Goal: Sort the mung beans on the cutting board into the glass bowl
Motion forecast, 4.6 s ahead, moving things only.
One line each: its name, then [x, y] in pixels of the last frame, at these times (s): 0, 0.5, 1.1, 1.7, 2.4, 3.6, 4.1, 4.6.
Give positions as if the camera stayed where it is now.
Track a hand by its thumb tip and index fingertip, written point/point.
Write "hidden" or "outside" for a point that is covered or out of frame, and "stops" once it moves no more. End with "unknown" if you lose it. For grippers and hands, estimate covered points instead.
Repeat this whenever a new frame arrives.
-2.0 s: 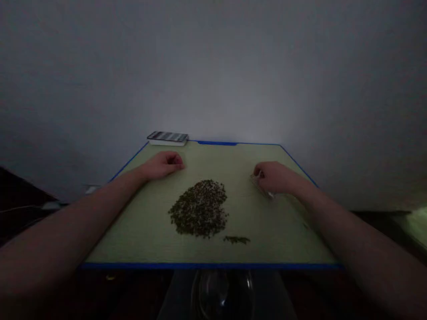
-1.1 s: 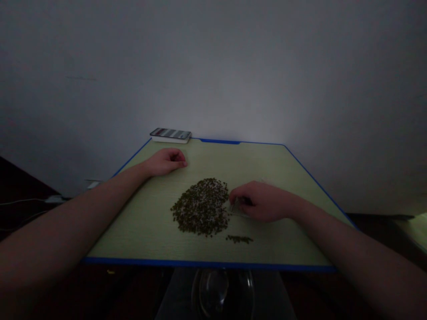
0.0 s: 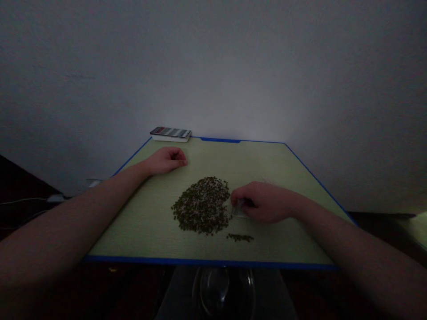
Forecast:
clear plastic protractor: [244, 211] [243, 212] [243, 215] [242, 218] [243, 221] [242, 221] [239, 223] [237, 226]
right hand: [248, 207]/[235, 210] [247, 210]/[235, 212] [247, 213]/[233, 215] [245, 215]/[230, 216] [248, 218]/[235, 220] [245, 218]/[233, 220] [246, 222]/[231, 224] [241, 223]/[227, 226]

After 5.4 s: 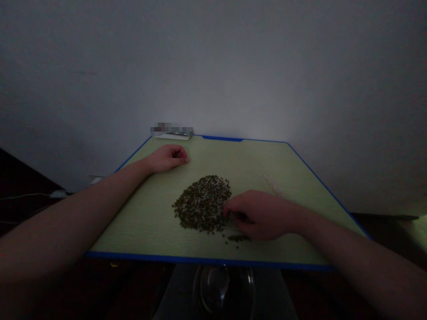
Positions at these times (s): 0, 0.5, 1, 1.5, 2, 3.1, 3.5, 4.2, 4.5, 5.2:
clear plastic protractor: [238, 224] [236, 224] [232, 226] [229, 226] [229, 227] [226, 235] [218, 244] [236, 238] [252, 220] [253, 227]
small cluster of mung beans: [238, 238] [238, 238] [238, 238] [238, 238] [238, 238] [230, 243] [225, 245] [240, 244] stops
right hand: [241, 221]/[230, 224] [239, 223]/[226, 224] [235, 225]/[224, 227] [231, 226]/[221, 226] [231, 227]/[219, 228] [232, 229]/[214, 235] [226, 237]/[204, 247] [246, 226]/[224, 239] [255, 212]/[238, 217] [253, 218]/[239, 216]

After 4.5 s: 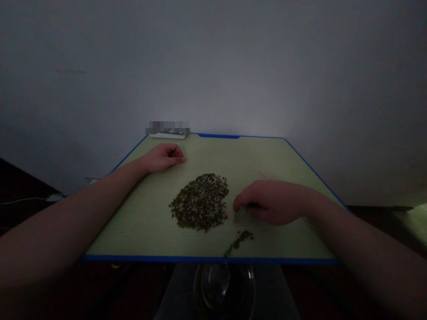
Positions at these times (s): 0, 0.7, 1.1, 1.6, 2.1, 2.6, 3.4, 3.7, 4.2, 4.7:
clear plastic protractor: [250, 217] [251, 224] [252, 212] [254, 211] [249, 215] [250, 215] [249, 212] [254, 207] [248, 207] [245, 207]
right hand: [252, 209]/[236, 215] [251, 215]/[237, 214] [253, 205]/[238, 203] [255, 205]/[239, 204] [250, 206]/[234, 205] [252, 205]/[237, 204] [249, 204]/[235, 201] [254, 199]/[241, 196] [249, 199]/[236, 195] [246, 199]/[231, 196]

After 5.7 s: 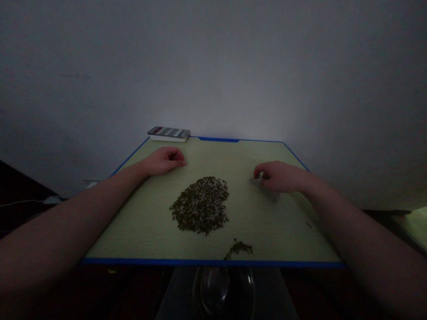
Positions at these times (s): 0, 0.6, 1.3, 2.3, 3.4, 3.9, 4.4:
clear plastic protractor: [265, 188] [268, 185] [252, 211] [257, 215] [249, 205] [268, 191] [252, 211]
right hand: [265, 183]/[255, 178] [267, 180]/[257, 176] [251, 204]/[236, 204] [255, 205]/[245, 203] [250, 198]/[240, 193] [270, 186]/[260, 183] [251, 201]/[240, 199]

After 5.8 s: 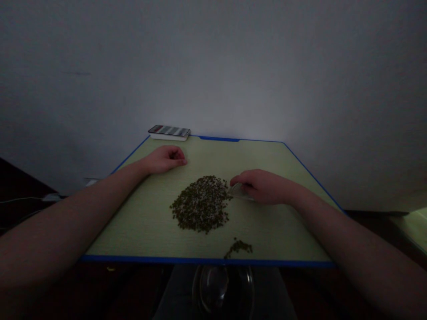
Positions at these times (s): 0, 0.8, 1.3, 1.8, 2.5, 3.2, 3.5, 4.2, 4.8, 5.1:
clear plastic protractor: [244, 193] [249, 198] [252, 204] [247, 200] [242, 202] [242, 204] [248, 207] [246, 209] [247, 211] [242, 206]
right hand: [245, 188]/[229, 187] [248, 192]/[233, 192] [250, 198]/[238, 200] [243, 194]/[231, 194] [243, 197]/[228, 198] [243, 200]/[227, 201] [248, 203]/[233, 205] [247, 205]/[233, 208] [246, 205]/[233, 205] [243, 202]/[229, 202]

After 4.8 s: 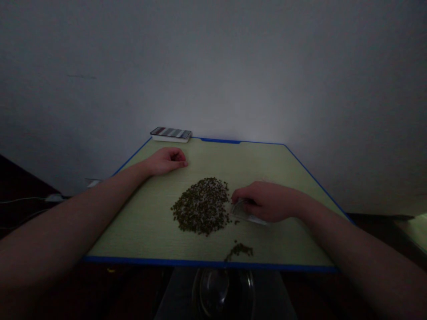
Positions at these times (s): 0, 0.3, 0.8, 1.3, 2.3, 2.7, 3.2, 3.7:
clear plastic protractor: [248, 213] [243, 209] [244, 212] [246, 215] [243, 214] [241, 217] [240, 222] [239, 223]
right hand: [247, 207]/[234, 207] [244, 204]/[229, 205] [245, 206]/[230, 208] [245, 209]/[232, 210] [245, 209]/[231, 211] [244, 212]/[228, 214] [245, 217]/[227, 220] [242, 217]/[226, 220]

